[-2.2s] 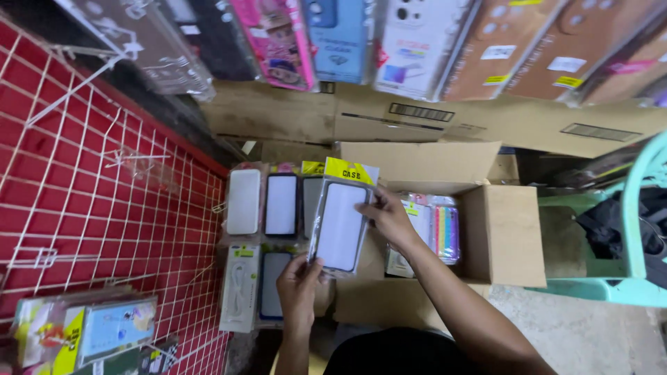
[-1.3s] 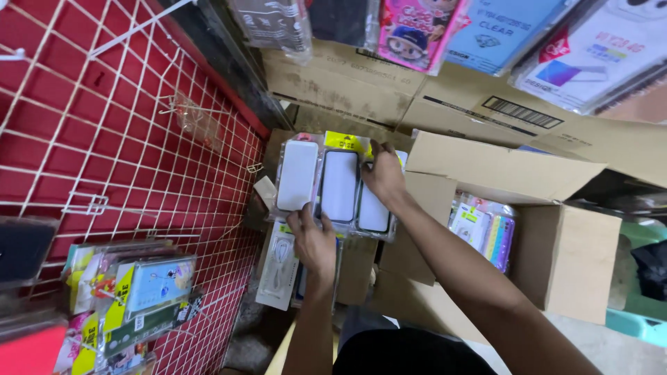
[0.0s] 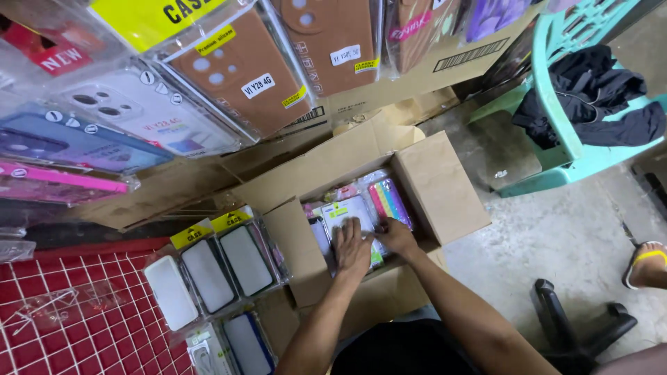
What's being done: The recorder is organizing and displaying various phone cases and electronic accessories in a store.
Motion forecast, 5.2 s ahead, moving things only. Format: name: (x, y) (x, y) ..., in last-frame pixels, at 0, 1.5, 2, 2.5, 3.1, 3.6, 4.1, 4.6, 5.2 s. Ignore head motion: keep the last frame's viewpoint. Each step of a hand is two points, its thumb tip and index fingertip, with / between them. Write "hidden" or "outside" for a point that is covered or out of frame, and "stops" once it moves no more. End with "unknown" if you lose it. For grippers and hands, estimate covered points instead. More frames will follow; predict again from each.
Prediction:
purple-rimmed phone case: hidden (362, 222) (370, 225) (372, 215) (378, 210) (381, 214) (375, 239) (368, 256) (336, 230)
clear plastic sleeve with pink tab: hidden (359, 213) (368, 215) (372, 201) (379, 198) (388, 196) (393, 198) (387, 189) (382, 188)
left hand: (368, 242)/(369, 235) (357, 235)/(354, 230) (364, 246)/(361, 233) (370, 271)/(367, 257) (366, 264)/(361, 257) (361, 251)/(362, 250) (354, 274)/(353, 271) (341, 282)/(344, 283) (314, 265)/(314, 253)
right hand: (375, 235)/(381, 224) (390, 225)/(395, 221) (384, 219)/(368, 219) (395, 208)/(352, 200) (407, 190)/(362, 181) (415, 201)/(360, 189) (426, 188)/(370, 178) (406, 188)/(364, 172) (388, 204)/(373, 192)

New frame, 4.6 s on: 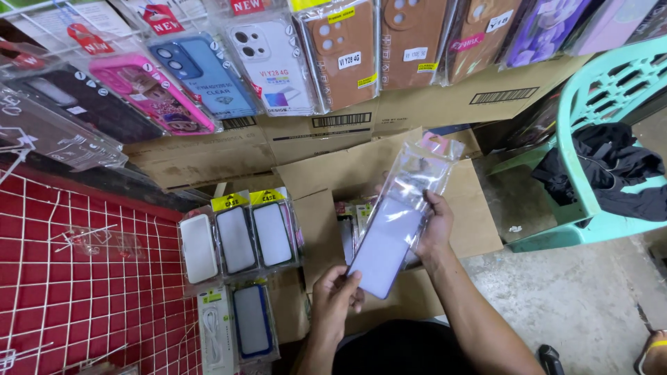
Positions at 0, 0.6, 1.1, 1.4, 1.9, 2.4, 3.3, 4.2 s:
purple-rimmed phone case: (387, 248) (362, 219) (389, 208) (392, 208) (376, 219) (315, 235) (229, 247) (234, 241)
clear plastic sleeve with pink tab: (411, 192) (403, 198) (398, 201) (398, 203) (379, 214) (316, 229) (229, 243) hidden
left hand: (357, 271)/(358, 274) (335, 251)/(336, 242) (367, 234)/(355, 222) (372, 238)/(359, 223) (358, 252)/(354, 247) (306, 271)/(302, 265) (222, 278)/(212, 282) (355, 218)/(349, 209)
right hand: (428, 190)/(392, 176) (407, 213)/(394, 201) (406, 220)/(387, 206) (404, 224)/(370, 194) (392, 222)/(388, 188) (330, 223)/(325, 198) (246, 229)/(247, 212) (396, 219)/(401, 207)

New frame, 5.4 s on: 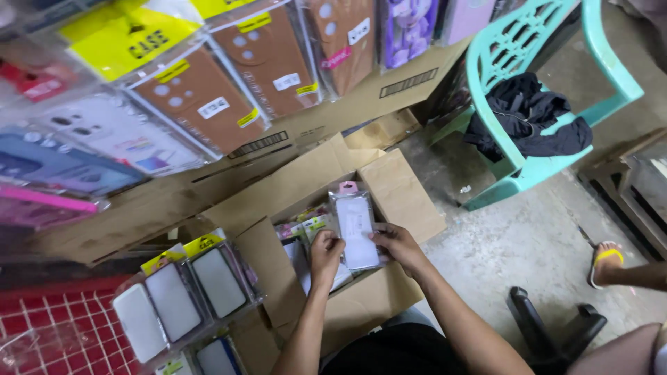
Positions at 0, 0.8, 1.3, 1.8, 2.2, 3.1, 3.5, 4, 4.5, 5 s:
gray-rimmed phone case with white label: (356, 231) (347, 219) (347, 220) (342, 224) (341, 229) (320, 246) (326, 249) (319, 277) (318, 274) (312, 272)
clear plastic sleeve with pink hang tag: (354, 224) (347, 213) (350, 210) (346, 213) (345, 216) (328, 233) (336, 239) (331, 269) (329, 268) (325, 265)
left hand: (342, 242)/(338, 239) (350, 294)/(353, 284) (328, 274)/(324, 268) (318, 270)/(321, 266) (319, 275)/(323, 275) (285, 286)/(282, 273) (285, 285)/(287, 275) (270, 298)/(268, 283) (264, 287)/(269, 277) (259, 290)/(264, 281)
right hand: (372, 235)/(372, 227) (371, 205)/(325, 203) (384, 205)/(330, 198) (374, 215)/(323, 207) (374, 207)/(321, 201) (372, 203)/(366, 212) (376, 213)/(378, 222) (361, 241)/(362, 240) (365, 237)/(368, 236) (357, 226)/(358, 226)

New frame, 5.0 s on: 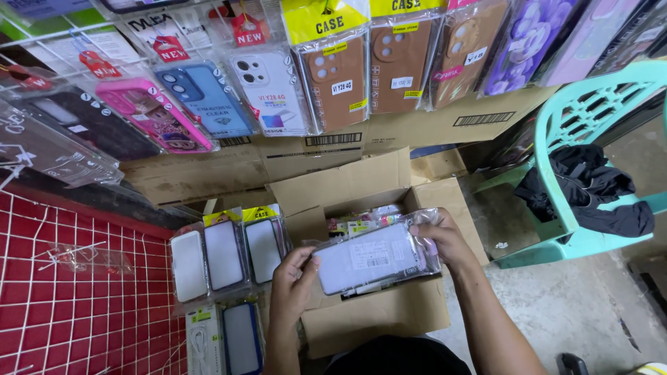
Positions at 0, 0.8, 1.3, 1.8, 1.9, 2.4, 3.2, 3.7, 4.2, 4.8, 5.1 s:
gray-rimmed phone case with white label: (367, 258) (349, 243) (374, 256) (332, 257) (349, 235) (367, 230) (275, 251) (269, 250) (277, 244) stops
clear plastic sleeve with pink hang tag: (380, 255) (374, 213) (386, 207) (398, 197) (392, 204) (371, 219) (273, 246) (268, 245) (276, 240) stops
left hand: (320, 259)/(323, 253) (308, 265)/(309, 259) (353, 283)/(353, 280) (304, 286)/(305, 272) (325, 267)/(326, 256) (345, 257)/(323, 239) (271, 284)/(261, 280) (269, 283)/(262, 277) (267, 292)/(257, 285) (270, 291)/(263, 284) (267, 295)/(260, 290)
right hand: (417, 230)/(416, 231) (453, 208)/(392, 187) (408, 188)/(389, 187) (416, 190)/(398, 179) (406, 199)/(390, 187) (381, 219)/(373, 206) (288, 241)/(283, 233) (285, 241)/(285, 225) (289, 238)/(293, 225) (290, 246)/(289, 235) (289, 245)/(291, 237)

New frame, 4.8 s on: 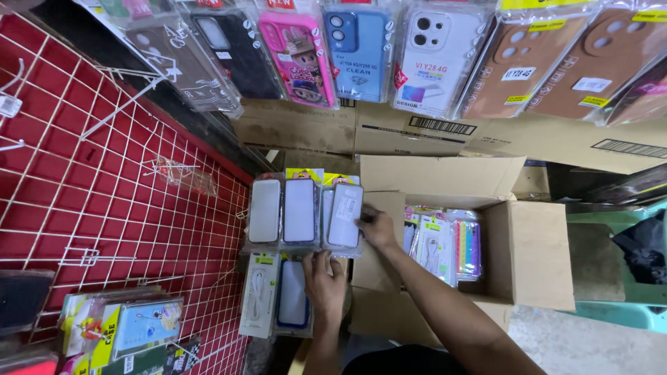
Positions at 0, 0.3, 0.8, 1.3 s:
left hand: (333, 260)/(328, 251) (329, 262)/(324, 255) (324, 263)/(321, 256) (338, 275)/(336, 266)
right hand: (356, 221)/(356, 210) (355, 219)/(358, 213) (365, 218)/(365, 209) (415, 244)/(421, 254)

